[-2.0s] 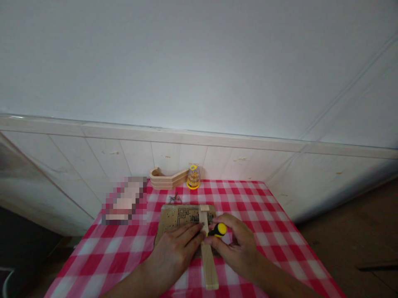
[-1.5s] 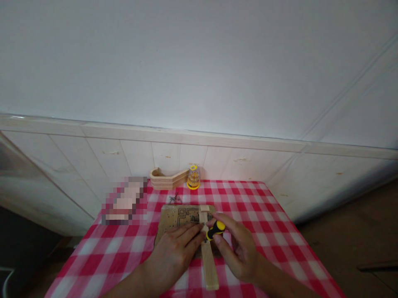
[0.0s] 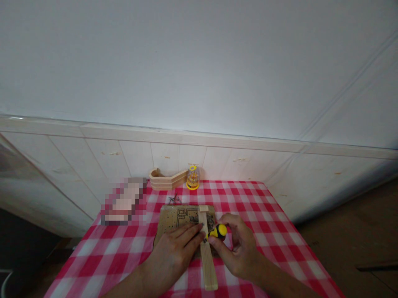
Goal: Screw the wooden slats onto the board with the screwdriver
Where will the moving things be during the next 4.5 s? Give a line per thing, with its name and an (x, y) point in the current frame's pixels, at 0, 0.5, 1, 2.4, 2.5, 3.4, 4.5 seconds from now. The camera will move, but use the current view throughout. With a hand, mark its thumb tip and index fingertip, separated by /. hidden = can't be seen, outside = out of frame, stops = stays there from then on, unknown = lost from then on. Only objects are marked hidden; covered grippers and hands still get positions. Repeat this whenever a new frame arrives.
yellow and black screwdriver: (215, 233) (218, 216) (215, 216) (216, 230) (216, 230) (214, 233) (215, 234)
right hand: (215, 235)/(219, 224) (217, 216)/(221, 206) (217, 219)/(215, 202) (216, 229)/(219, 221) (215, 230)/(218, 220) (215, 235)/(213, 220) (211, 235)/(218, 228)

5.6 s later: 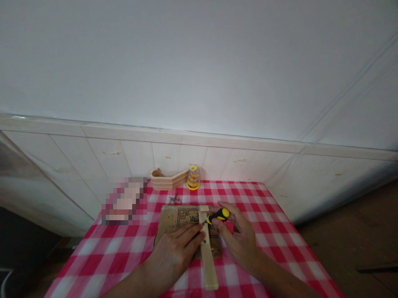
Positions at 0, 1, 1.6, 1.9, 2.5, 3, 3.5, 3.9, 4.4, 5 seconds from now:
yellow and black screwdriver: (217, 216) (216, 216) (216, 217) (218, 226) (215, 230) (216, 230) (214, 232) (215, 233) (215, 233) (218, 217)
right hand: (217, 218)/(217, 202) (216, 219)/(214, 206) (214, 218)/(220, 211) (217, 224)/(221, 217) (216, 231)/(215, 218) (219, 232)/(213, 211) (216, 235)/(212, 221) (211, 235)/(213, 223) (208, 236)/(214, 222) (216, 218)/(218, 207)

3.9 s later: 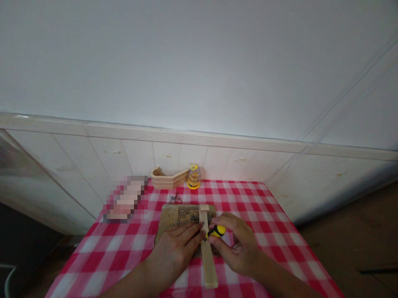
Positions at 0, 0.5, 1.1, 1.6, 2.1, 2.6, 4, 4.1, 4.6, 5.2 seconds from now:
yellow and black screwdriver: (215, 232) (215, 232) (218, 216) (216, 215) (215, 216) (215, 216) (214, 232) (214, 232) (215, 231) (217, 229)
right hand: (211, 234)/(213, 221) (208, 235)/(214, 221) (216, 217)/(218, 206) (217, 217)/(214, 200) (213, 217)/(213, 207) (212, 217)/(217, 209) (210, 234)/(212, 224) (209, 235)/(213, 225) (207, 233)/(217, 226) (211, 229)/(220, 224)

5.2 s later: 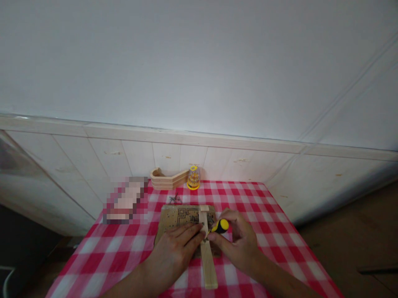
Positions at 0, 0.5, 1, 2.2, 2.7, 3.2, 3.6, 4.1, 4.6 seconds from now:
yellow and black screwdriver: (217, 229) (216, 215) (215, 216) (216, 230) (215, 231) (213, 232) (214, 233) (215, 232) (218, 215)
right hand: (210, 229)/(220, 224) (214, 216)/(214, 206) (211, 218)/(213, 209) (214, 230)/(215, 223) (216, 234)/(209, 215) (212, 234)/(211, 223) (208, 236)/(213, 225) (207, 237)/(214, 228) (215, 215)/(219, 208)

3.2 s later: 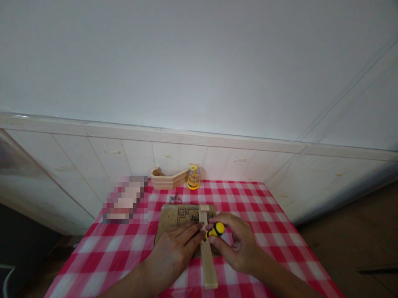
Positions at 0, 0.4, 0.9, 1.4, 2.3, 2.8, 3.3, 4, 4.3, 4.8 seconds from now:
yellow and black screwdriver: (213, 232) (214, 232) (215, 232) (218, 214) (215, 214) (216, 215) (218, 227) (213, 232) (213, 230) (215, 228)
right hand: (212, 233)/(211, 222) (208, 236)/(213, 225) (207, 236)/(214, 227) (215, 214)/(219, 208) (214, 216)/(215, 202) (212, 217)/(218, 206) (217, 227)/(220, 215) (215, 234)/(210, 219) (211, 232)/(211, 218) (212, 229)/(215, 216)

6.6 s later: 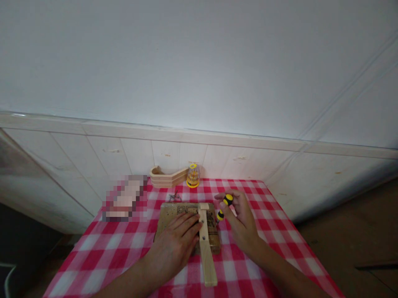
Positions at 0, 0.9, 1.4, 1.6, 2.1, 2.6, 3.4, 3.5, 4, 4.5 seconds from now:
yellow and black screwdriver: (223, 209) (214, 210) stops
right hand: (223, 201)/(223, 195) (217, 210)/(214, 197) (214, 212)/(211, 198) (214, 211)/(212, 198) (213, 212)/(213, 201) (212, 212)/(217, 203) (214, 214)/(213, 201) (214, 214)/(215, 203) (213, 213)/(214, 199) (211, 213)/(215, 202)

